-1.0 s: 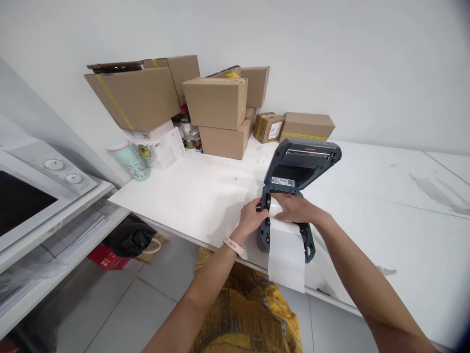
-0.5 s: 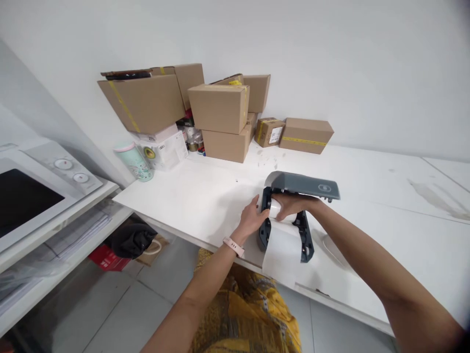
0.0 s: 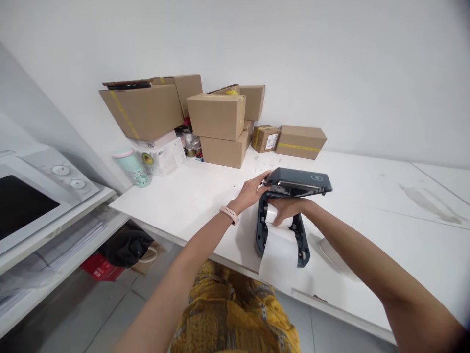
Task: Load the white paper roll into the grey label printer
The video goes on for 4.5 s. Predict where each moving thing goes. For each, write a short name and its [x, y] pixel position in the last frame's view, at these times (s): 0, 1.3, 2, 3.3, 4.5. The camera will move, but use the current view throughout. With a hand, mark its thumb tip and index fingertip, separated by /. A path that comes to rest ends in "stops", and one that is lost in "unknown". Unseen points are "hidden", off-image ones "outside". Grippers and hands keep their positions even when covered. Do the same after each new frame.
grey label printer: [288, 211] [286, 199] [285, 207] stops
large white paper roll: [279, 213] [282, 207] [310, 211] stops
small white paper roll: hidden hidden [333, 242] hidden [276, 226]
left hand: [269, 186]/[272, 171] [265, 212]/[259, 199] [275, 220]/[263, 195] [261, 217]/[257, 199] [265, 217]/[261, 203]
right hand: [276, 227]/[265, 209] [281, 221]/[270, 200] [306, 219]/[306, 204] unknown

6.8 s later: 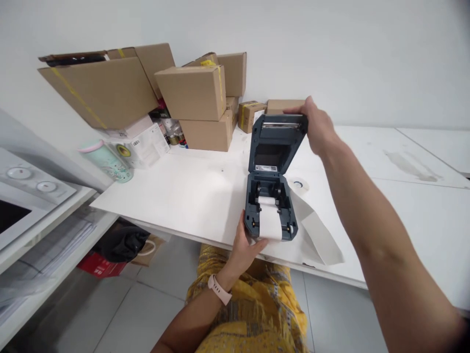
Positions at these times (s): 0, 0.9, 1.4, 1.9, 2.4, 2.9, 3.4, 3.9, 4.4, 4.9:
grey label printer: [270, 182] [271, 200] [272, 198] [271, 201] [270, 201] [271, 203] [273, 194] [271, 182] stops
small white paper roll: [267, 202] [267, 202] [267, 202] [267, 202] [267, 202] [267, 202] [267, 202] [267, 202] [266, 198] [337, 180]
left hand: [268, 239]/[245, 210] [253, 211]/[243, 196] [257, 209]/[248, 195] [268, 239]/[269, 255] [271, 241]/[263, 258] [251, 222]/[245, 204] [255, 190]/[244, 176] [258, 198]/[248, 181] [248, 198]/[242, 176] [248, 197]/[247, 179]

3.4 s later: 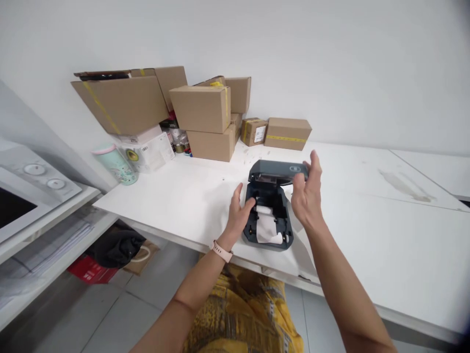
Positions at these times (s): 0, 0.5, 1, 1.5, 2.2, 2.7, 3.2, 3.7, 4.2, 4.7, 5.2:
grey label printer: [270, 202] [268, 191] [269, 191] [269, 192] [269, 192] stops
large white paper roll: [294, 198] [294, 198] [294, 198] [294, 198] [294, 198] [295, 198] [287, 189] [264, 202] stops
small white paper roll: [264, 210] [264, 210] [264, 207] [328, 191] [315, 224] stops
left hand: [253, 198]/[244, 184] [256, 206]/[247, 189] [247, 206]/[242, 185] stops
right hand: [296, 175]/[311, 151] [280, 150]/[295, 128] [265, 206]/[259, 206] [318, 201]/[313, 187] [327, 225]/[326, 214] [293, 207]/[291, 194] [280, 200]/[277, 183] [259, 211]/[257, 196] [257, 234]/[251, 216] [253, 239]/[251, 219] [253, 240]/[253, 222]

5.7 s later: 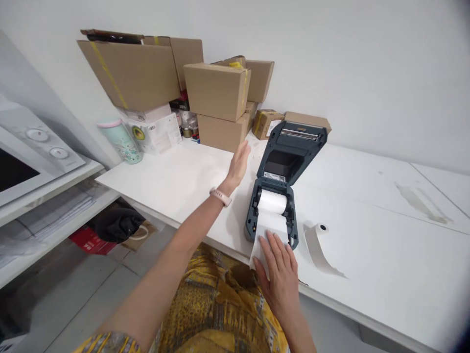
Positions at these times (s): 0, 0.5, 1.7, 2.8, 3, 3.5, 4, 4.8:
grey label printer: [276, 188] [279, 189] [279, 210] [280, 203] [281, 203] [279, 216] [280, 222] [275, 214]
left hand: [249, 147]/[250, 140] [278, 124]/[288, 123] [259, 236]/[267, 217] [255, 223]/[264, 220] [257, 224]/[267, 220] [273, 257]/[263, 267] [277, 259]/[265, 261] [272, 255]/[265, 261]
right hand: [259, 258]/[260, 240] [263, 258]/[261, 243] [337, 240]/[330, 218] [289, 179]/[271, 198] [290, 177]/[272, 197] [280, 191]/[260, 200] [280, 194]/[262, 198] [276, 223]/[259, 178]

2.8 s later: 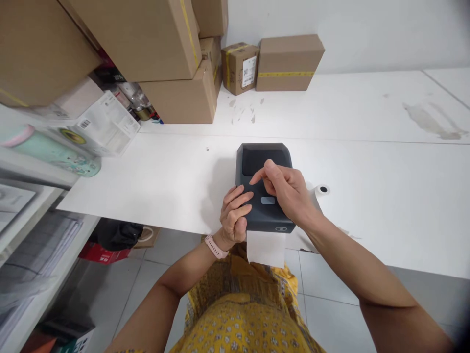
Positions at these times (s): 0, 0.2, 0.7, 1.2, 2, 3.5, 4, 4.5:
grey label printer: [266, 187] [265, 192] [265, 214] [267, 221] [264, 197] [264, 193] [268, 187] [265, 168]
left hand: [241, 219]/[251, 211] [243, 222]/[253, 213] [269, 253]/[262, 259] [274, 255]/[263, 250] [269, 247]/[264, 246] [228, 216]/[230, 195] unknown
right hand: [269, 160]/[253, 187] [269, 158]/[254, 185] [258, 184]/[238, 195] [258, 190]/[240, 192] [266, 210]/[236, 156] [303, 206]/[295, 184] [311, 216]/[304, 187] [323, 121]/[320, 82]

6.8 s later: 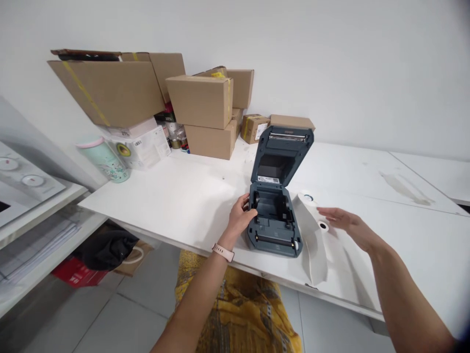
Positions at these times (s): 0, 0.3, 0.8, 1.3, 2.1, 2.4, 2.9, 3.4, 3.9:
small white paper roll: [322, 228] [321, 230] [294, 217] [269, 211] stops
left hand: [256, 212]/[252, 193] [256, 212]/[252, 194] [256, 213]/[251, 195] [256, 213]/[251, 195] [256, 213]/[252, 196] [256, 212]/[252, 195] [258, 211]/[252, 195] [261, 210]/[252, 195] [271, 242]/[248, 212]
right hand: [325, 217]/[318, 209] [312, 236]/[305, 224] [308, 220]/[290, 208] [266, 217]/[261, 210] [269, 236]/[264, 223] [269, 237]/[264, 226] [272, 237]/[265, 231] [273, 239]/[266, 232] [327, 187]/[316, 177]

